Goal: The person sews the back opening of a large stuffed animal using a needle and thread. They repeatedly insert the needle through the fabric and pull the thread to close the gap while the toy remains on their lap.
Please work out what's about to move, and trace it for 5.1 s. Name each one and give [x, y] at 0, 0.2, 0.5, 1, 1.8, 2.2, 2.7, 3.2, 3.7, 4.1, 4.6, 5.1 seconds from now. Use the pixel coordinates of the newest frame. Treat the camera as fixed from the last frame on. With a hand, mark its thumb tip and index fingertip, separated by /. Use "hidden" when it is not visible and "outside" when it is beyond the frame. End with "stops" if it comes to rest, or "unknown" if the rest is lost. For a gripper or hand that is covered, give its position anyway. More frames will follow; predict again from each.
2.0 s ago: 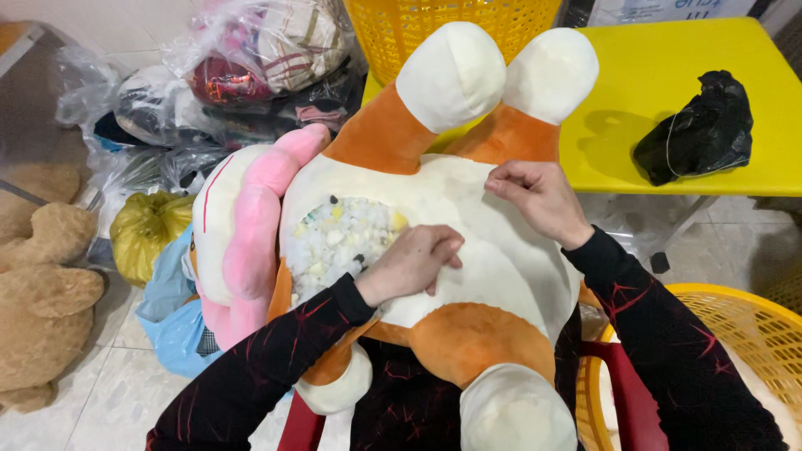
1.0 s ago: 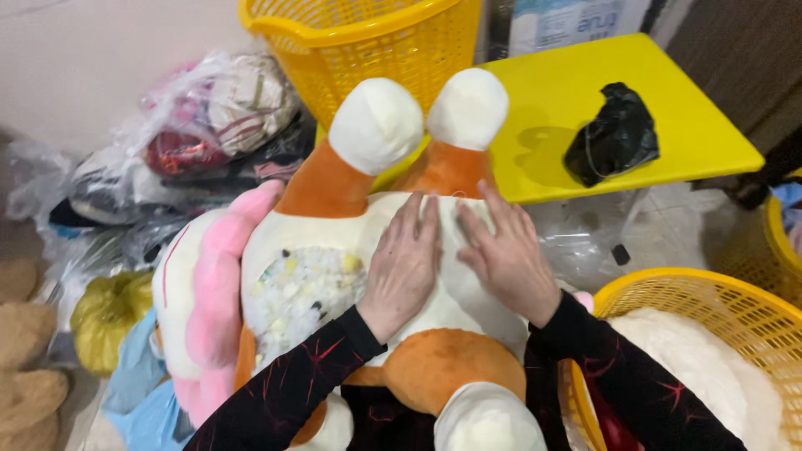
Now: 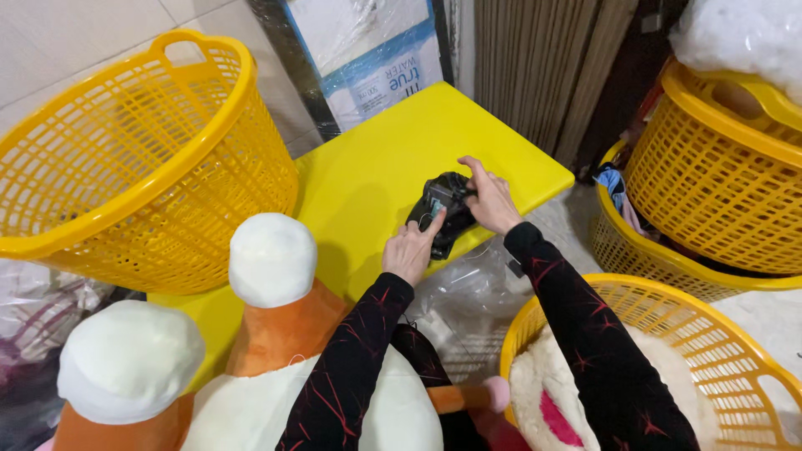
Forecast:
small black plastic bag: [447, 213] [446, 215] [443, 221] [430, 215] [431, 226] [437, 232] [426, 232] [421, 234] [491, 192] [393, 282] stops
white thread spool: hidden [424, 230] [424, 230] [420, 233] [413, 238] hidden hidden hidden hidden [345, 302] stops
small clear needle packet: [436, 203] [436, 203] [436, 203] hidden hidden [381, 220] [377, 224] [376, 220] [357, 251] [339, 280] stops
left hand: [421, 241]/[434, 220] [425, 247]/[420, 237] [410, 248]/[403, 251] [425, 239]/[435, 210] [401, 236]/[407, 233] [405, 249]/[405, 246] [412, 263]/[406, 249] [395, 259]/[399, 254] [422, 231]/[436, 204] [364, 412]/[373, 361] outside outside
right hand: [469, 203]/[458, 168] [479, 225]/[465, 208] [459, 226]/[468, 218] [440, 251]/[432, 224] [447, 228]/[454, 224] [461, 230]/[463, 216] [444, 242]/[442, 205] [434, 259]/[433, 226] [496, 209]/[511, 172] [429, 377]/[406, 337] outside/[536, 441] outside

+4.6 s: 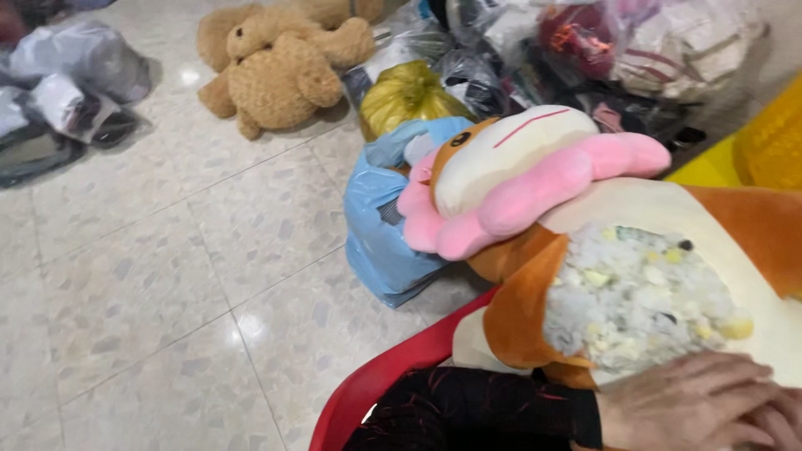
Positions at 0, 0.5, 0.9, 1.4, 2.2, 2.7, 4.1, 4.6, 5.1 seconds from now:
large orange and white stuffed animal: [664, 269] [664, 269] [509, 329] [335, 366] [351, 383] [328, 399] [318, 363] [332, 332] [332, 332]
small black plastic bag: [543, 210] [543, 210] [543, 210] [543, 210] [543, 210] [543, 210] [543, 210] [542, 213] [557, 188]
strand of white thread: hidden hidden hidden [394, 423] [481, 445] outside hidden [560, 236] [564, 177]
left hand: [752, 444]/[763, 394] outside/[720, 432] outside outside outside/[450, 443] outside outside/[513, 386] [562, 250]/[562, 223] [541, 193]/[540, 194]
right hand: [700, 396]/[696, 375] [701, 447]/[697, 432] [594, 439]/[592, 409] [455, 415]/[445, 394] outside outside/[677, 391] [562, 229]/[558, 234] [576, 226]/[572, 226] [607, 157]/[603, 162]

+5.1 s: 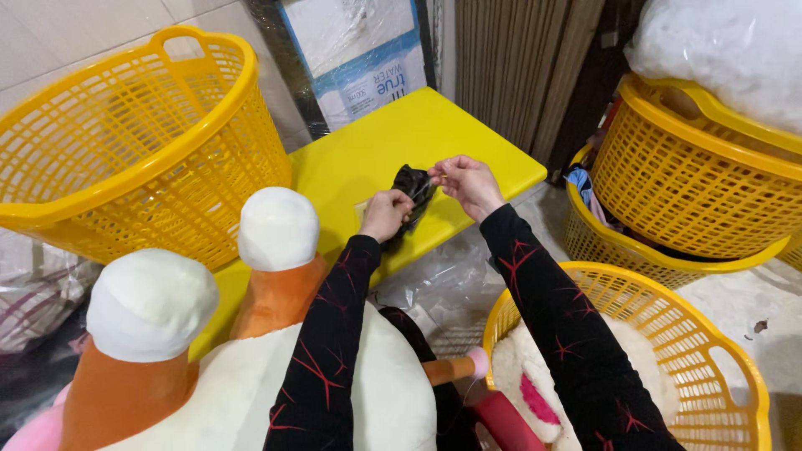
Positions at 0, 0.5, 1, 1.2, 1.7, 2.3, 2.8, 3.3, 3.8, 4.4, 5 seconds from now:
small black plastic bag: [410, 198] [408, 204] [413, 200] [421, 198] [412, 206] [414, 206] [402, 213] [392, 226] stops
white thread spool: hidden hidden hidden hidden [377, 221] [381, 204] [356, 154] [362, 169] [387, 225] [327, 272] outside
strand of white thread: [421, 188] [419, 198] [433, 198] [439, 203] hidden hidden [376, 177] [385, 181] [465, 182] [453, 201] [114, 396]
left hand: [410, 206]/[410, 207] [418, 246]/[394, 222] [388, 225]/[384, 214] [389, 224]/[391, 217] [383, 224]/[370, 236] [385, 211]/[375, 211] [356, 162]/[354, 167] [361, 165]/[355, 176] [383, 224]/[376, 223] [426, 214]/[441, 196] outside/[6, 402]
right hand: [445, 164]/[443, 168] [440, 154]/[437, 159] [484, 175]/[480, 178] [492, 184]/[487, 189] [475, 245]/[480, 231] [412, 219]/[404, 221] [429, 201]/[425, 190] [395, 186]/[396, 183] [579, 121]/[579, 124] [467, 206]/[466, 205] [146, 392]/[159, 381]

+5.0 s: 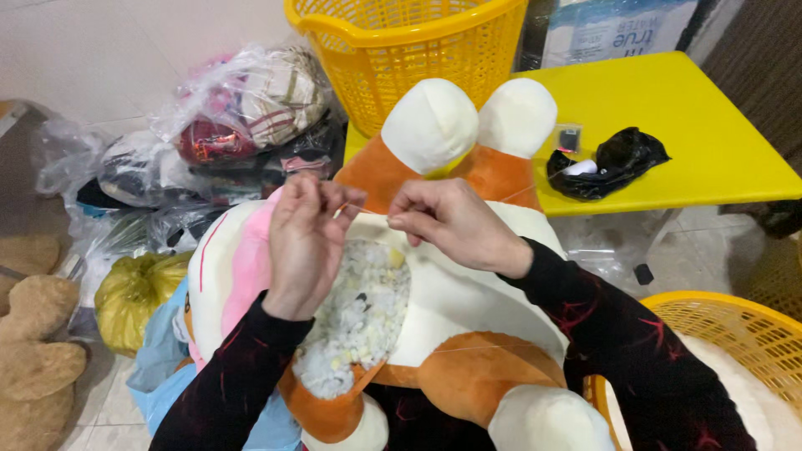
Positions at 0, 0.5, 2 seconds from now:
large orange and white stuffed animal: [414, 288] [414, 288] [387, 313]
strand of white thread: [373, 215] [281, 302] hidden
left hand: [307, 183]/[317, 188] [19, 315]/[29, 320] [289, 270]/[293, 263]
right hand: [396, 221]/[400, 220] [449, 262]/[454, 261] [540, 369]/[519, 317]

